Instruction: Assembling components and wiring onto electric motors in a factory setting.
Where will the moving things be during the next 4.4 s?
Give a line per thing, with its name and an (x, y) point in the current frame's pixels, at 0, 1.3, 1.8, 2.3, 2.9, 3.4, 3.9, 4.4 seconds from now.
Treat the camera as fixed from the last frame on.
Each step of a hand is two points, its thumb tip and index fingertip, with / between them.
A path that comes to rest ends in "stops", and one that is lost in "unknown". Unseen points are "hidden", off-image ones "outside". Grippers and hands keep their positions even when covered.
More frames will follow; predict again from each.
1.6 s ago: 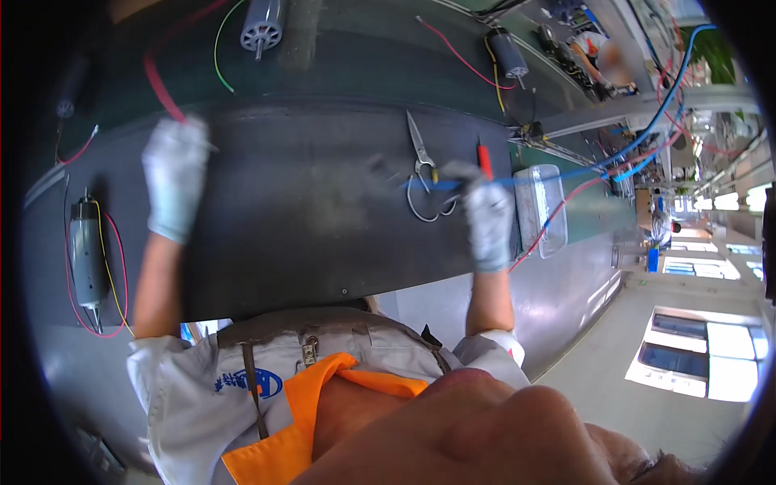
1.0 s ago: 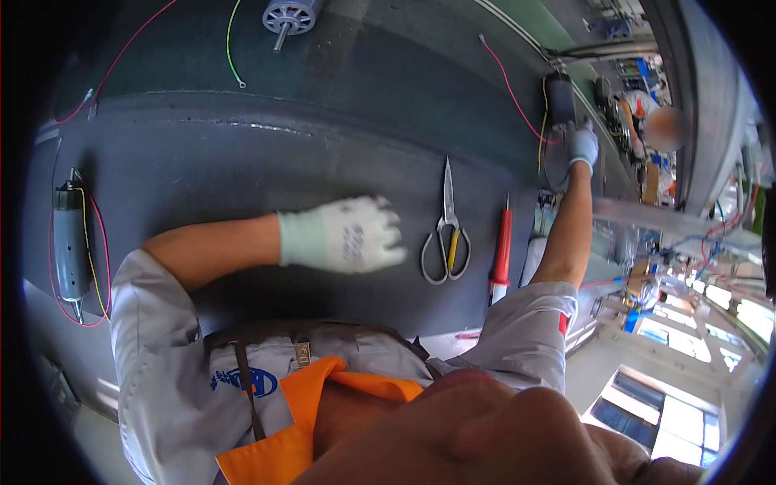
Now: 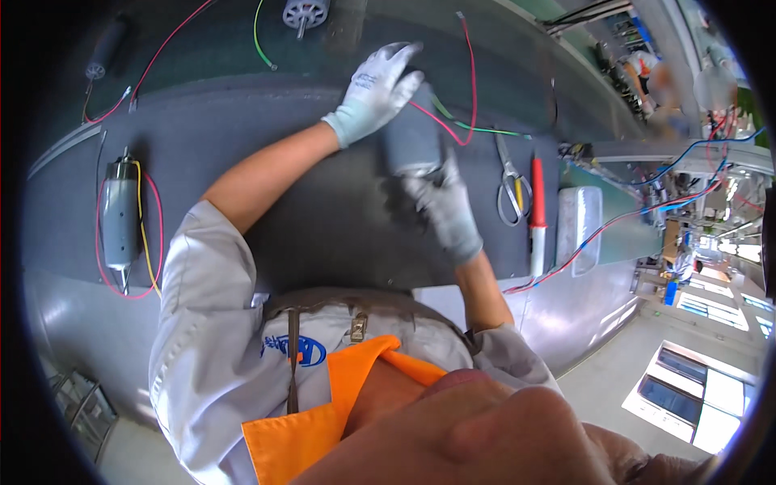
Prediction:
grey cylindrical motor with wires: (412, 136) (300, 222) (318, 246) (325, 251) (316, 252) (331, 260) (333, 263) (317, 263)
white cable tie: hidden hidden hidden (433, 229) (320, 185) (369, 190) (374, 188) (338, 184)
left hand: (416, 82)/(418, 59) (297, 161)/(292, 183) (319, 178)/(296, 208) (318, 190)/(289, 220) (318, 186)/(318, 198) (347, 202)/(349, 198) (357, 199)/(361, 189) (325, 203)/(324, 177)
right hand: (418, 168)/(437, 141) (588, 196)/(587, 193) (589, 197)/(591, 193) (492, 216)/(485, 197) (350, 226)/(337, 207) (382, 198)/(379, 163) (372, 196)/(360, 181) (357, 183)/(356, 173)

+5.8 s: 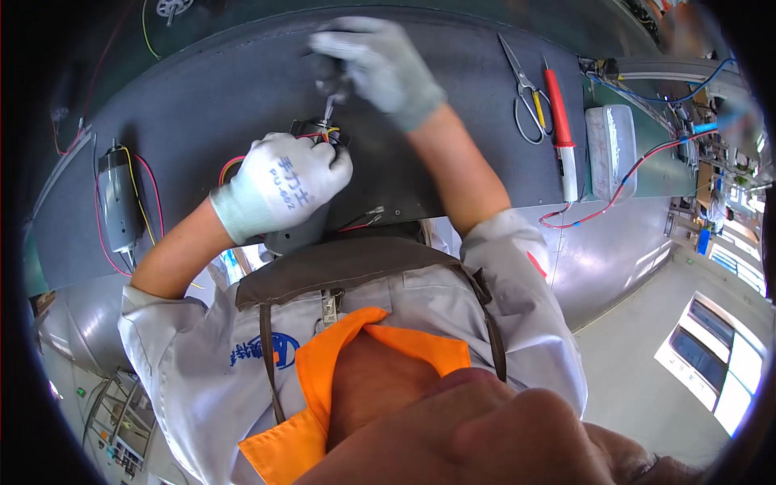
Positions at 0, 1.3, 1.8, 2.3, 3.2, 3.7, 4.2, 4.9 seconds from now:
grey cylindrical motor with wires: (303, 224) (286, 209) (284, 201) outside hidden hidden hidden outside
metal scissors with yellow handle wrap: (524, 85) (385, 147) (470, 105) stops
red and white test probe: (561, 133) (561, 133) (561, 133) (561, 133) (561, 133) (561, 133) (561, 133) (358, 12)
black test clip on a blue lead: hidden hidden hidden hidden (402, 109) (392, 109) (352, 102) (339, 104)
white cable tie: (329, 112) (324, 83) hidden hidden hidden hidden hidden hidden
left hand: (321, 176)/(336, 155) (313, 55)/(340, 63) (288, 227)/(264, 146) outside (335, 87)/(361, 82) (340, 87)/(361, 81) (313, 86)/(337, 78) (277, 96)/(308, 82)
right hand: (332, 55)/(333, 50) (395, 187)/(395, 132) (373, 183)/(373, 169) (450, 6)/outside (417, 142)/(406, 96) (403, 132)/(396, 77) (465, 117)/(488, 64) (414, 44)/outside

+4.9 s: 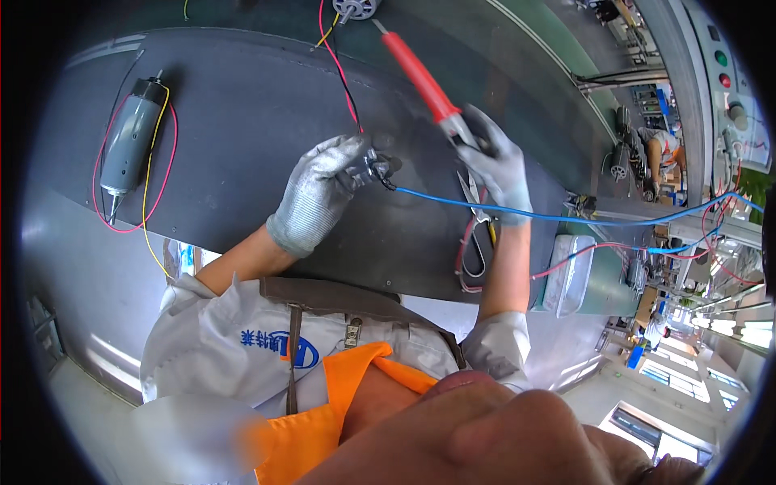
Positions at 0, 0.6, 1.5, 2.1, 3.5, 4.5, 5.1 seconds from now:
grey cylindrical motor with wires: (133, 137) (133, 137) (133, 137) (166, 179) (361, 178) (353, 231) (353, 248)
red and white test probe: (439, 105) (506, 144) (541, 239) stops
black test clip on a blue lead: (381, 171) (361, 167) (529, 187) stops
left hand: (346, 139)/(372, 141) (351, 139)/(373, 138) (238, 118)/(213, 81) (186, 165)/(167, 119) (375, 136)/(359, 123) (346, 185)/(323, 194) (353, 195)/(319, 198)
right hand: (459, 149)/(472, 109) (506, 175)/(517, 154) (461, 198)/(466, 178) (353, 199)/(353, 174) (341, 278)/(330, 253) (571, 245)/(574, 244) (543, 246)/(546, 222)

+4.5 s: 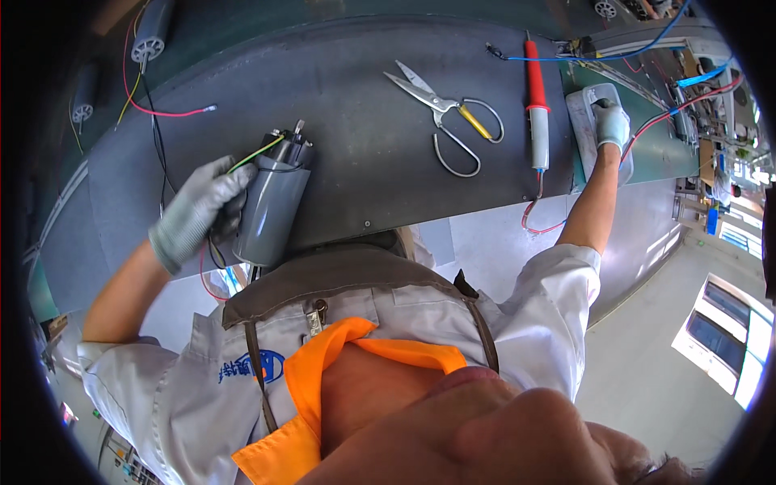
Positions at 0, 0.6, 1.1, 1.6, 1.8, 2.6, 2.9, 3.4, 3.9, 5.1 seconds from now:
grey cylindrical motor with wires: (273, 200) (260, 221) (250, 217) (249, 213) (257, 211) (266, 214) (267, 211) (270, 216) (275, 207) (268, 210)
white cable tie: hidden hidden (324, 241) (267, 183) (270, 177) (298, 137) (309, 134) (302, 140) (309, 139) (292, 171)
left hand: (252, 162)/(250, 179) (257, 168)/(236, 188) (237, 166)/(221, 192) (244, 140)/(244, 182) (256, 140)/(258, 153) (286, 148)/(293, 134) (290, 146)/(296, 134) (291, 146)/(298, 133) (286, 156)/(283, 124) (254, 160)/(250, 156)
right hand: (593, 105)/(597, 102) (518, 107)/(511, 76) (376, 188)/(342, 167) (313, 203)/(302, 153) (305, 211)/(296, 159) (308, 142)/(308, 98) (315, 149)/(310, 104) (309, 143)/(300, 103) (338, 133)/(337, 130) (509, 75)/(491, 63)

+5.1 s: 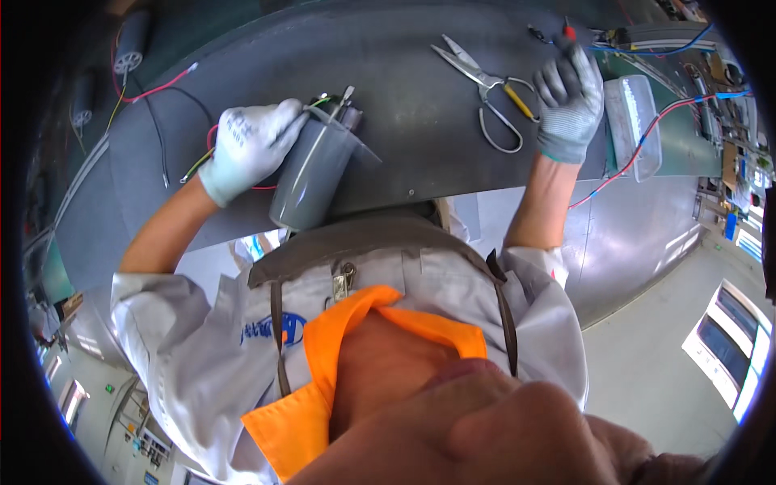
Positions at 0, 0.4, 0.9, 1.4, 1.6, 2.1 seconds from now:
grey cylindrical motor with wires: (315, 167) (336, 185) (351, 197) (340, 186) (340, 179) (336, 181)
metal scissors with yellow handle wrap: (487, 84) (487, 84) (487, 84) (491, 92) (492, 152) (436, 159)
white cable tie: (339, 131) (351, 117) (390, 101) (425, 88) (415, 87) (419, 81)
left hand: (299, 120)/(296, 115) (344, 129)/(346, 121) (349, 171)/(365, 145) (384, 133)/(384, 112) (408, 110)/(404, 107) (414, 89)/(422, 82)
right hand: (558, 56)/(541, 43) (371, 145)/(355, 107) (344, 85)/(336, 80) (502, 136)/(511, 102) (501, 194)/(508, 156) (434, 203)/(444, 145)

